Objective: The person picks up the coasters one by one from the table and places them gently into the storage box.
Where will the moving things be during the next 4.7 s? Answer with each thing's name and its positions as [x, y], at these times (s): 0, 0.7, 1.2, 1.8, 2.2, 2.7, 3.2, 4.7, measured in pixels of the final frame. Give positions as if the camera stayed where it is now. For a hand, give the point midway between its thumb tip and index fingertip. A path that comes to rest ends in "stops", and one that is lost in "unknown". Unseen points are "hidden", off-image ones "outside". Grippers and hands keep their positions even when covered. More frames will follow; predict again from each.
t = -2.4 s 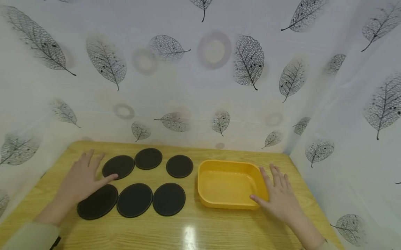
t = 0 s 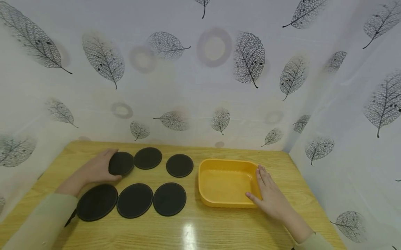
round black coaster: [121, 164] [160, 159] [196, 167] [224, 182] [220, 188] stops
left hand: [119, 164] [158, 158] [196, 166] [224, 181] [223, 185] [224, 185] [207, 166] [147, 157]

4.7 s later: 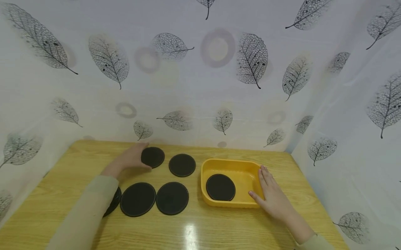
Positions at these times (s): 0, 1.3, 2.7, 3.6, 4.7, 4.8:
round black coaster: [151, 158] [152, 159] [202, 168] [225, 186] [221, 188] [221, 188]
left hand: [150, 156] [151, 158] [201, 167] [227, 184] [222, 175] [219, 171]

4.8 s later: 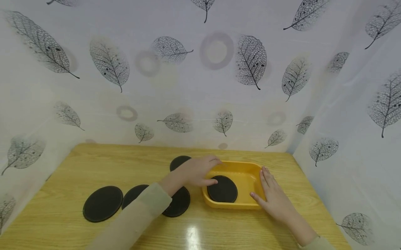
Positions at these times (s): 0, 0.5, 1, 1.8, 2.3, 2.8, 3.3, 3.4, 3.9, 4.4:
round black coaster: [182, 165] [182, 165] [182, 165] [184, 167] [184, 168] [182, 165] [190, 159] [193, 160] [214, 168] [228, 180]
left hand: [219, 173] [194, 163] [186, 165] [184, 166] [183, 167] [180, 163] [188, 159] [192, 159] [212, 168] [228, 179]

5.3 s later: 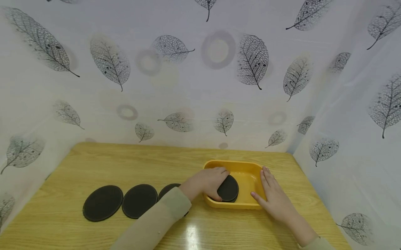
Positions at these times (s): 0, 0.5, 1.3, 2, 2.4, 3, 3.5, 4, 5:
round black coaster: [173, 198] [173, 198] [173, 198] [173, 198] [173, 198] [175, 199] [176, 196] [187, 185] [226, 183]
left hand: [226, 186] [226, 183] [191, 179] [177, 196] [177, 198] [176, 198] [177, 195] [188, 185] [226, 182]

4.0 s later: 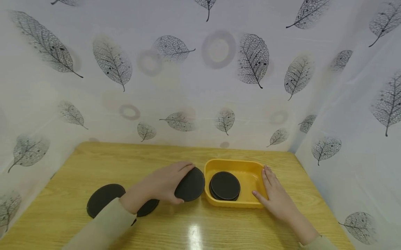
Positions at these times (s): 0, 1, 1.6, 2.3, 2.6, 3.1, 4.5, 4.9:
round black coaster: [189, 184] [227, 182] [226, 186] stops
left hand: [189, 184] [227, 181] [228, 185] [227, 187] [229, 185] [210, 180] [142, 203] [143, 203]

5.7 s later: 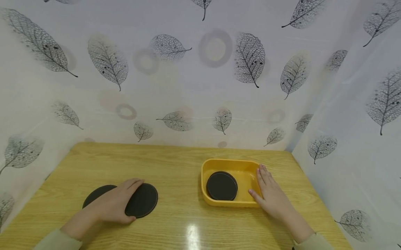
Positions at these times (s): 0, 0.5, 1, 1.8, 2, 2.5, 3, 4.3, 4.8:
round black coaster: [140, 200] [150, 195] [175, 186] [219, 181] [223, 182] [225, 186] stops
left hand: [141, 199] [150, 194] [174, 186] [217, 180] [222, 181] [226, 184] [226, 185] [162, 174] [135, 178]

